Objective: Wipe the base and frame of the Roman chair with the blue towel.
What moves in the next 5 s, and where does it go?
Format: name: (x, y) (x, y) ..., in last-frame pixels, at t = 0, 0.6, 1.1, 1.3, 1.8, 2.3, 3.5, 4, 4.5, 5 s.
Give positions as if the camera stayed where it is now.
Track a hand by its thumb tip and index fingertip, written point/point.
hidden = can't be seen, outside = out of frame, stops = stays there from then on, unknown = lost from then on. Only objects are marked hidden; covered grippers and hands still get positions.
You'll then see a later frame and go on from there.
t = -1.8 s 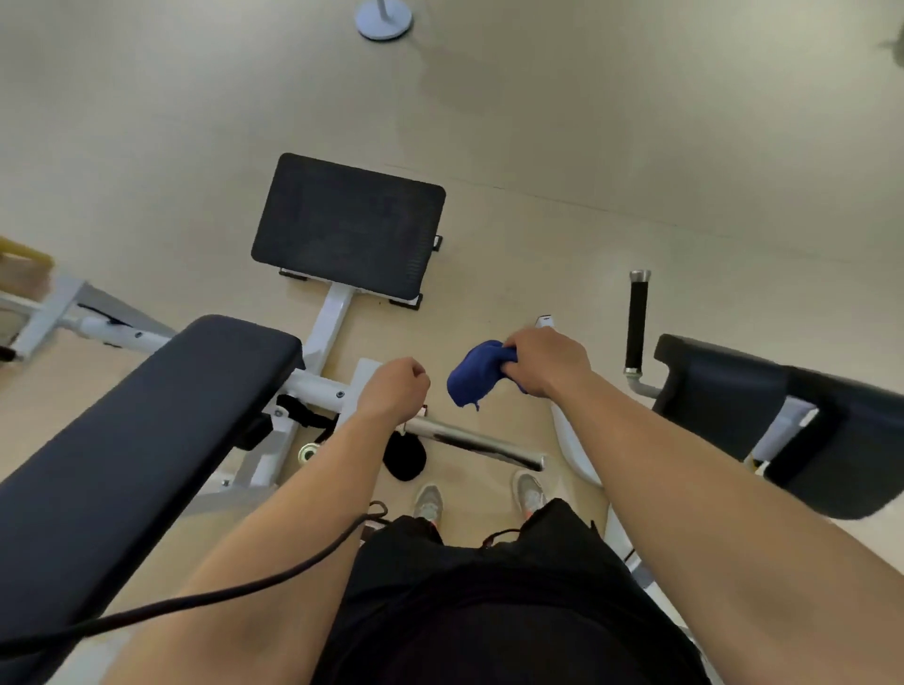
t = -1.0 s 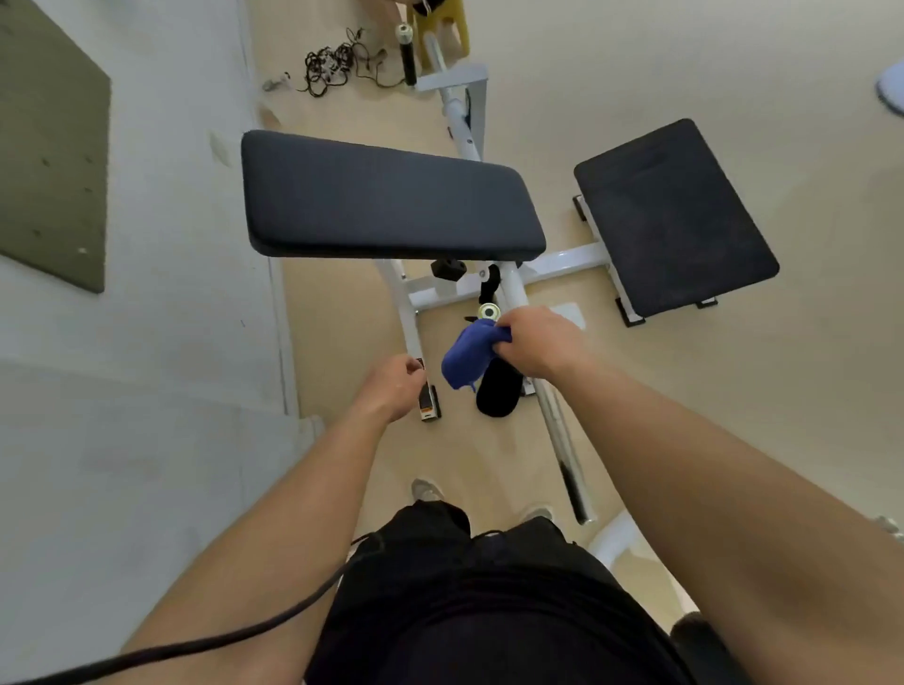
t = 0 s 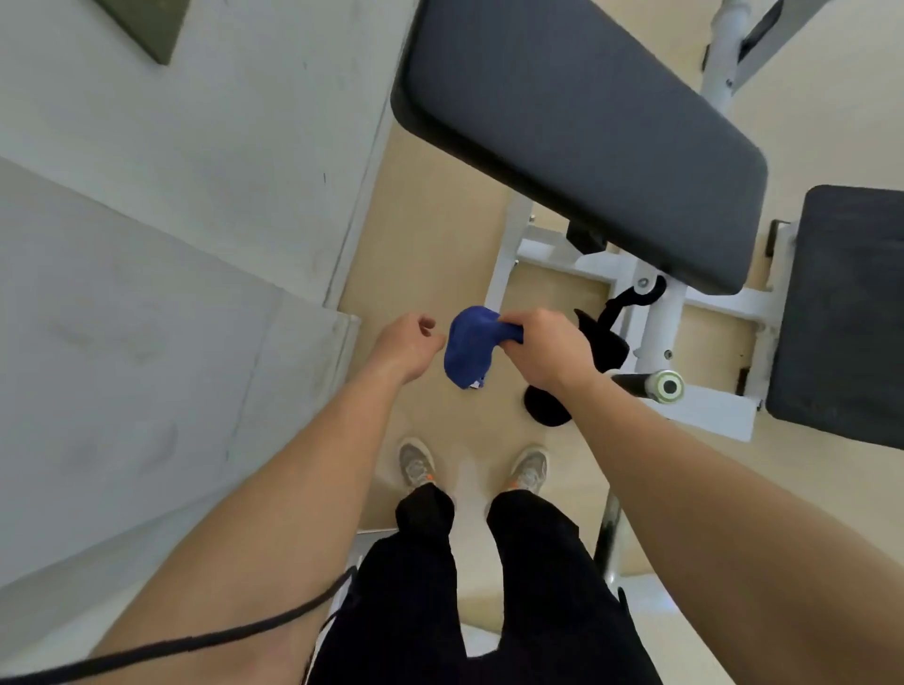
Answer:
blue towel: (473, 345) (450, 323) (472, 307) (481, 317) (493, 301) (497, 289) (500, 274) (504, 269) (503, 272) (499, 284)
left hand: (440, 333)/(432, 322) (439, 314)/(442, 310) (469, 297)/(472, 295) (475, 298)/(475, 297) (488, 296)/(493, 293) (491, 285)/(498, 281) (494, 275)/(497, 274) (498, 263)/(503, 259) (497, 266)/(502, 260) (495, 276)/(499, 274)
right hand: (512, 338)/(498, 336) (472, 326)/(465, 303) (486, 306)/(488, 308) (495, 302)/(496, 302) (502, 297)/(497, 295) (504, 284)/(507, 283) (503, 278)/(502, 272) (508, 267)/(516, 260) (507, 272)/(517, 261) (505, 278)/(503, 272)

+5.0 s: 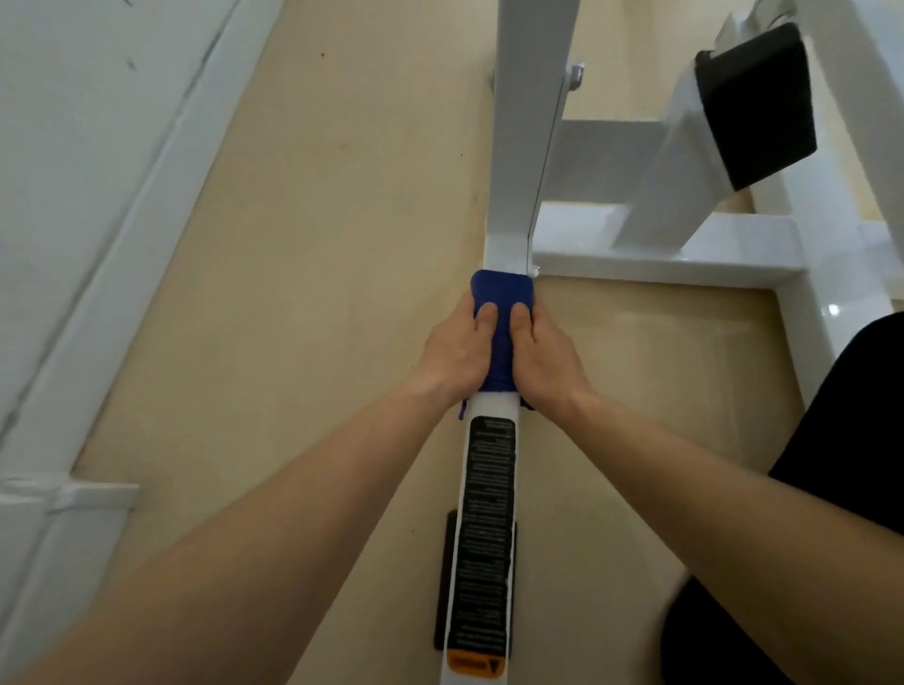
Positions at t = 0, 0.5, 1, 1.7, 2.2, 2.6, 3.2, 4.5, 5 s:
blue towel: (503, 325) (499, 365) (485, 549) (491, 496) (483, 610) (494, 491) (499, 425) (548, 28) outside
left hand: (488, 302)/(496, 300) (484, 342)/(490, 342) (471, 543)/(478, 497) (473, 492)/(477, 458) (465, 594)/(470, 544) (474, 480)/(474, 448) (483, 399)/(485, 395) (520, 10)/(520, 37) outside
right hand: (518, 302)/(507, 293) (512, 343)/(503, 341) (498, 531)/(499, 481) (499, 490)/(504, 459) (485, 606)/(491, 544) (500, 494)/(506, 445) (504, 405)/(502, 385) outside outside

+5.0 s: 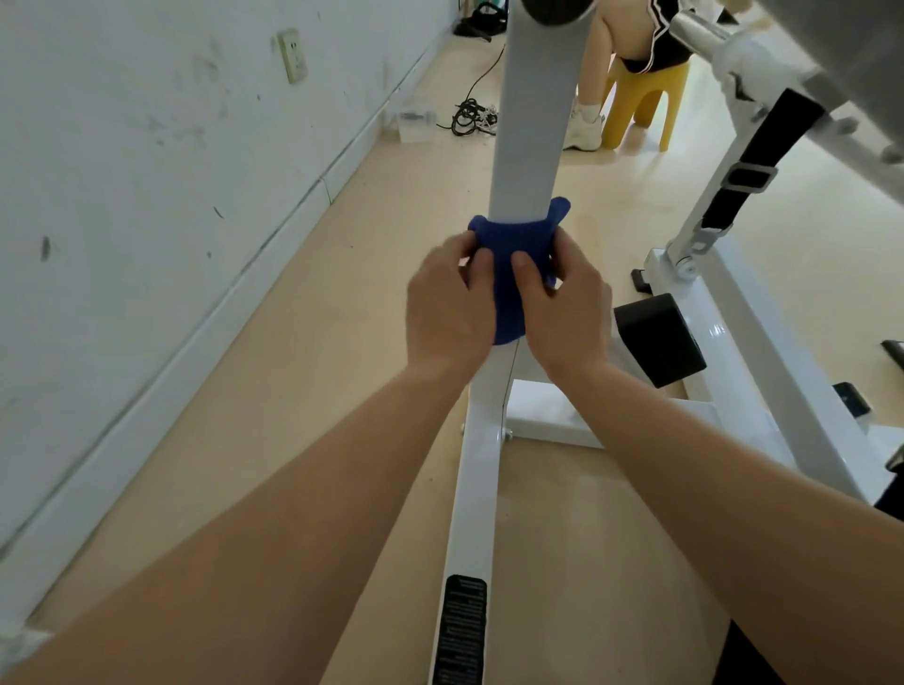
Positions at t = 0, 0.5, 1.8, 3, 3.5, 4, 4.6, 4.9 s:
blue towel: (511, 268) (541, 114) (509, 276) (485, 448) (487, 448) (483, 512) (571, 454) (586, 432)
left hand: (477, 251)/(482, 240) (496, 61)/(518, 89) (482, 263)/(479, 226) (464, 431)/(459, 460) (474, 411)/(453, 428) (474, 466)/(473, 475) (556, 431)/(568, 419) (556, 423)/(570, 405)
right hand: (525, 254)/(527, 237) (588, 58)/(557, 72) (525, 269)/(525, 254) (499, 420)/(512, 437) (498, 413)/(513, 444) (500, 473)/(504, 466) (581, 448)/(571, 420) (585, 430)/(596, 411)

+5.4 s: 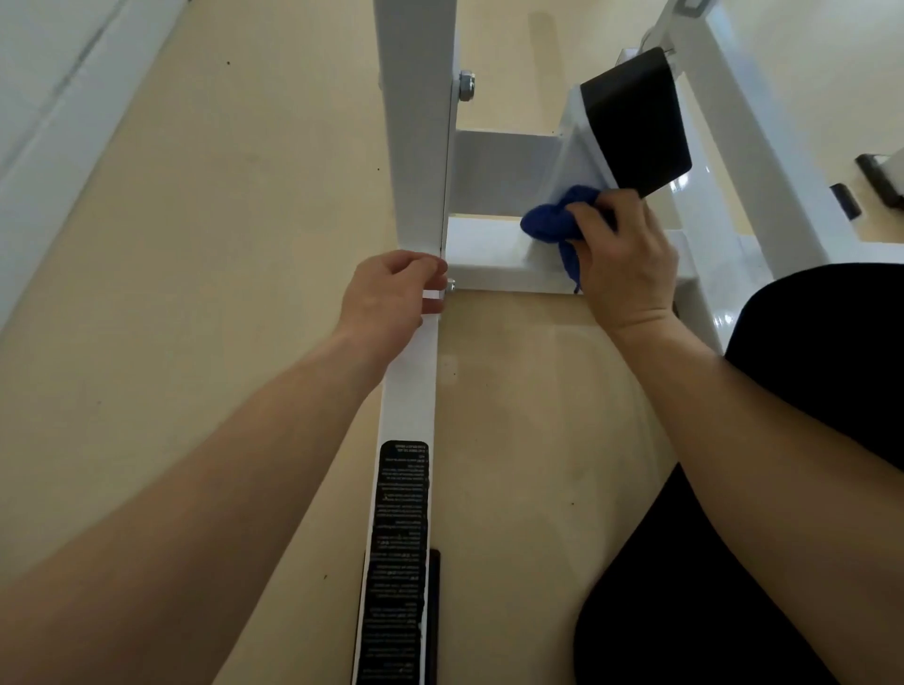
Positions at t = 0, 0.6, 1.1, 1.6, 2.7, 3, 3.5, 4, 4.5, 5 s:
blue towel: (565, 226) (552, 221) (577, 269) (476, 150) (484, 200) (482, 243) (475, 239) (484, 262) (482, 248) (481, 258)
left hand: (429, 262)/(448, 267) (411, 259)/(438, 260) (402, 267)/(426, 268) (382, 271)/(406, 272) (336, 318)/(350, 322) (339, 322)/(354, 326) (335, 329)/(347, 332) (311, 329)/(327, 332) (318, 338)/(332, 341) (342, 335)/(355, 338)
right hand: (574, 234)/(585, 210) (563, 206)/(569, 192) (596, 255)/(595, 239) (495, 171)/(492, 115) (501, 184)/(488, 164) (496, 232)/(488, 227) (484, 252)/(462, 236) (468, 285)/(472, 249) (468, 262)/(471, 242) (476, 276)/(465, 247)

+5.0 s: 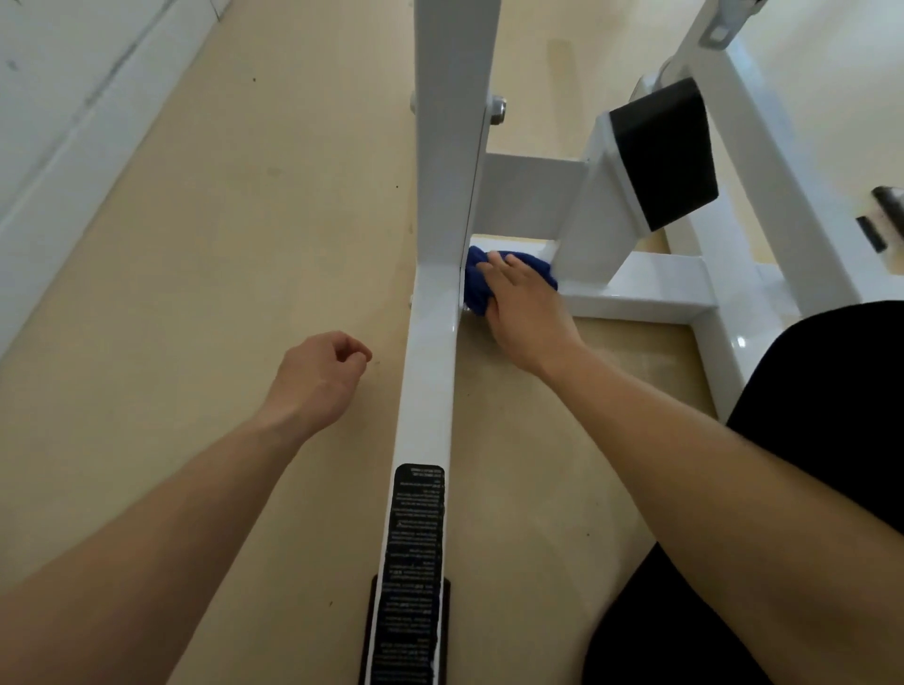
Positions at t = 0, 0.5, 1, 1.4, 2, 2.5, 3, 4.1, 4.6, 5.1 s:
blue towel: (500, 278) (666, 287) (661, 280) (678, 282) (650, 290) (692, 299) (656, 291) (510, 308) (517, 294) (507, 293)
left hand: (358, 351)/(371, 354) (472, 287)/(489, 281) (501, 306)/(517, 306) (506, 315)/(522, 317) (477, 316)/(496, 320) (481, 318)/(500, 324) (486, 319)/(502, 326) (435, 311)/(458, 314) (419, 307)/(442, 310) (415, 310)/(438, 312)
right hand: (494, 295)/(484, 267) (646, 285)/(634, 276) (629, 289)/(622, 265) (644, 293)/(641, 267) (624, 308)/(630, 265) (687, 325)/(706, 276) (643, 320)/(662, 273) (537, 306)/(529, 295) (541, 317)/(526, 280) (534, 308)/(520, 288)

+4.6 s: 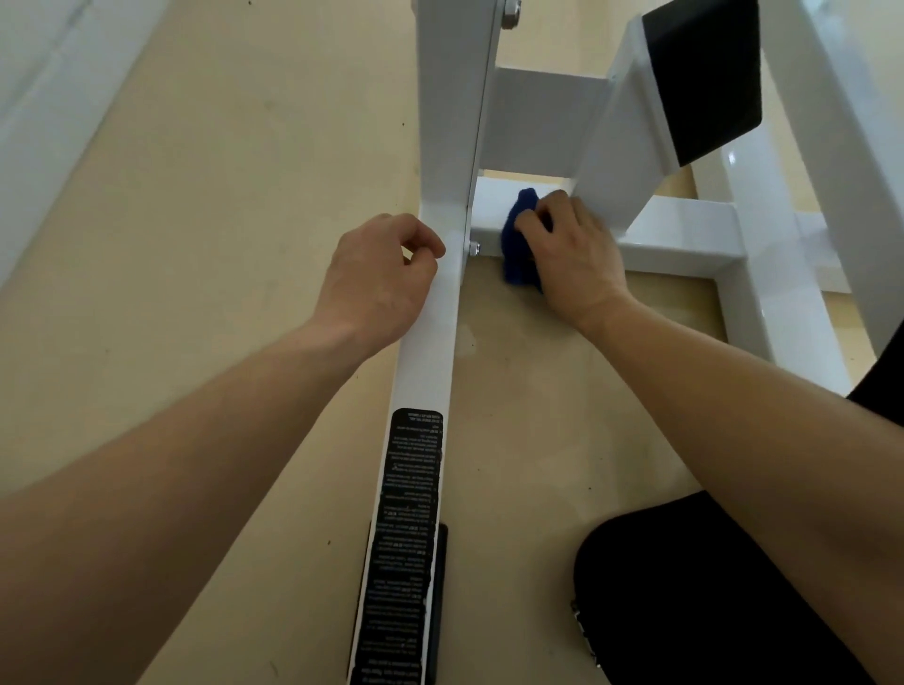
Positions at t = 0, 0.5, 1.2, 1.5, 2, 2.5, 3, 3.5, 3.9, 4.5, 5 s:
blue towel: (527, 240) (516, 238) (645, 250) (622, 262) (589, 126) (550, 126) outside outside outside outside outside
left hand: (419, 246)/(444, 250) (415, 248)/(440, 252) (531, 273)/(547, 276) (508, 270)/(523, 277) (428, 227)/(447, 228) (403, 184)/(427, 186) outside outside outside outside outside
right hand: (552, 266)/(537, 225) (545, 256)/(531, 233) (655, 258)/(658, 238) (634, 270)/(634, 253) (595, 134)/(595, 90) (564, 93)/(556, 62) outside outside outside outside outside

